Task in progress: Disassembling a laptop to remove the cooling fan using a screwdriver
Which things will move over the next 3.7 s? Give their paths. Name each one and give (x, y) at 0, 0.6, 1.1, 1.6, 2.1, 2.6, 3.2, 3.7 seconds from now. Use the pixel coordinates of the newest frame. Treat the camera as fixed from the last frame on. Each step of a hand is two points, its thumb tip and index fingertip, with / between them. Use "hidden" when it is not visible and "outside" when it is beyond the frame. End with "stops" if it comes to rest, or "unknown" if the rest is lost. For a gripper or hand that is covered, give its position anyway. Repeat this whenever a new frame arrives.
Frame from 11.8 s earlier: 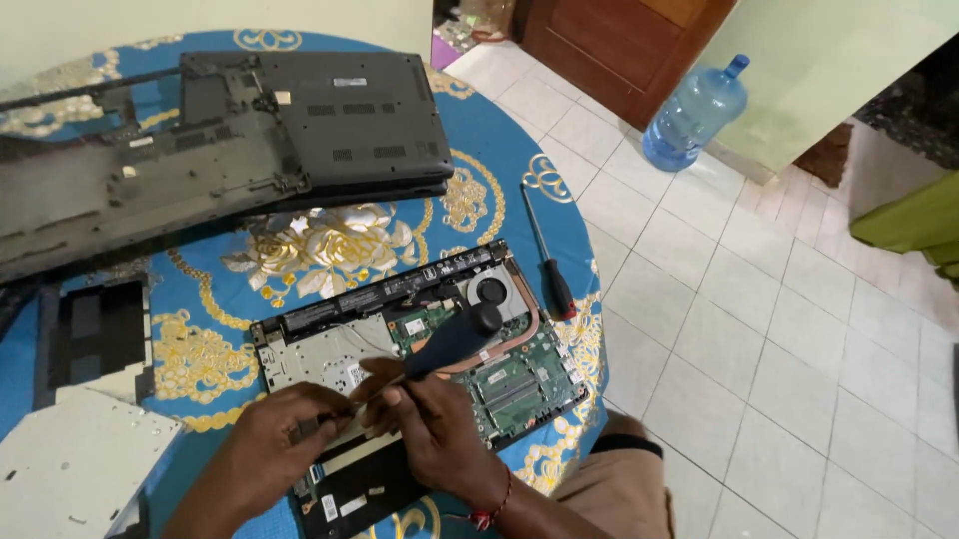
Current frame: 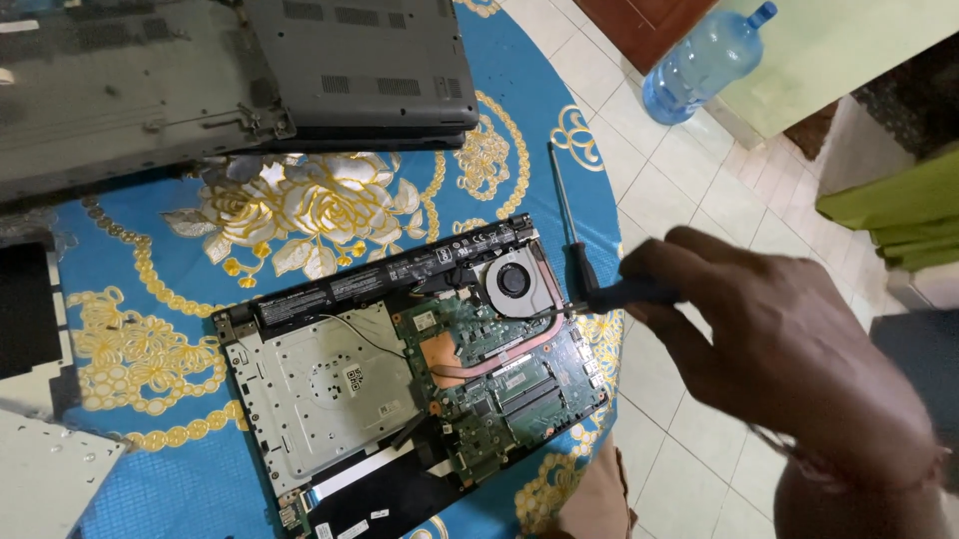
blue-handled screwdriver: (622, 295) (738, 318) (688, 380) (627, 372) (622, 369) (619, 366) (613, 363) (611, 362)
right hand: (644, 313)/(629, 293) (771, 357)/(772, 305) (684, 421)/(662, 405) (615, 396)/(622, 388) (614, 394)/(621, 386) stops

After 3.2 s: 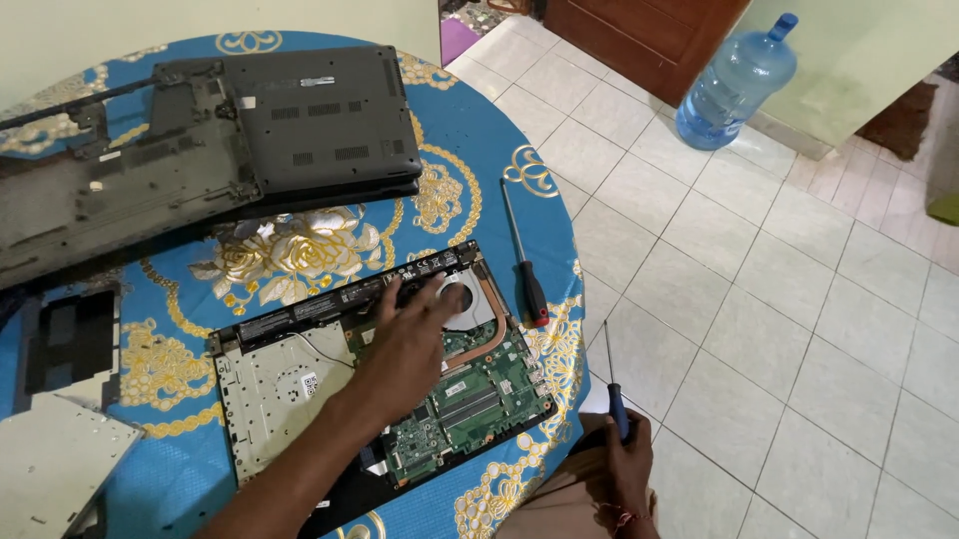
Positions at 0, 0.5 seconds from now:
left hand: (419, 339)/(454, 289) (437, 328)/(452, 294)

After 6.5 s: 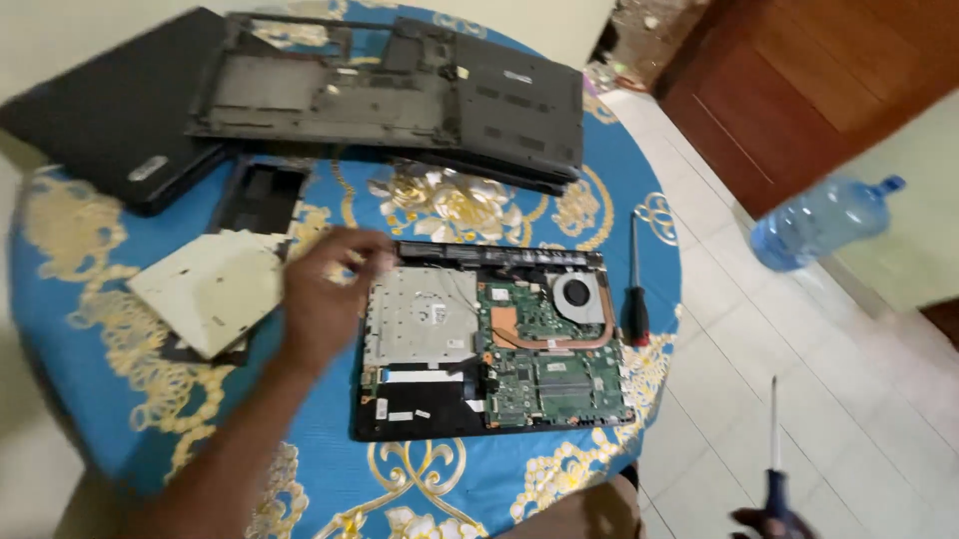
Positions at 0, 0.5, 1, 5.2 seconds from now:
left hand: (384, 265)/(385, 247) (552, 483)/(560, 466) (553, 473)/(559, 456) (521, 430)/(528, 413)

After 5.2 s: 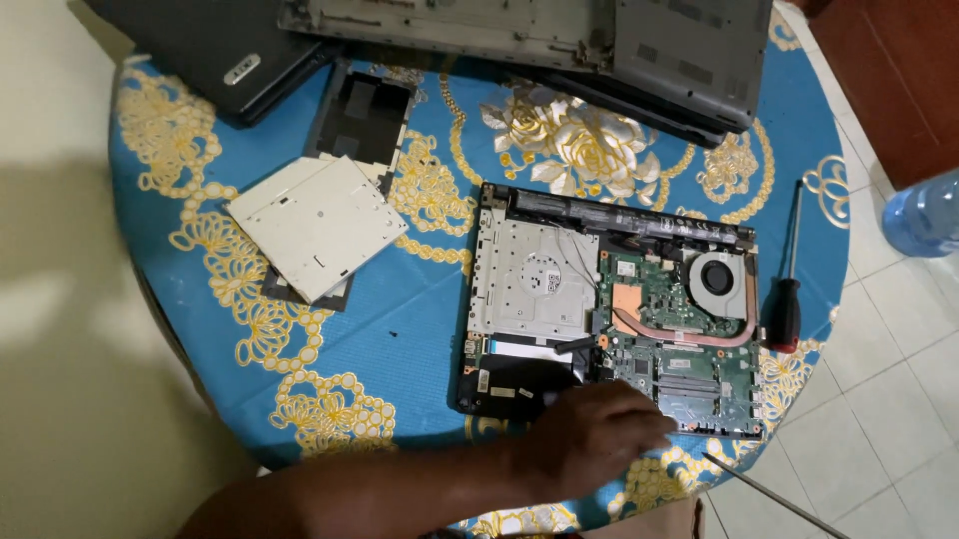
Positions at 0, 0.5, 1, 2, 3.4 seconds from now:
blue-handled screwdriver: hidden hidden (547, 402) (773, 445) (859, 503)
tiny black screw: (393, 332) (393, 332) (393, 332) (578, 314) (640, 373)
left hand: (653, 446)/(668, 430) (640, 434)/(657, 426) (621, 456)/(621, 423) (649, 387)/(661, 383) (637, 382)/(652, 367)

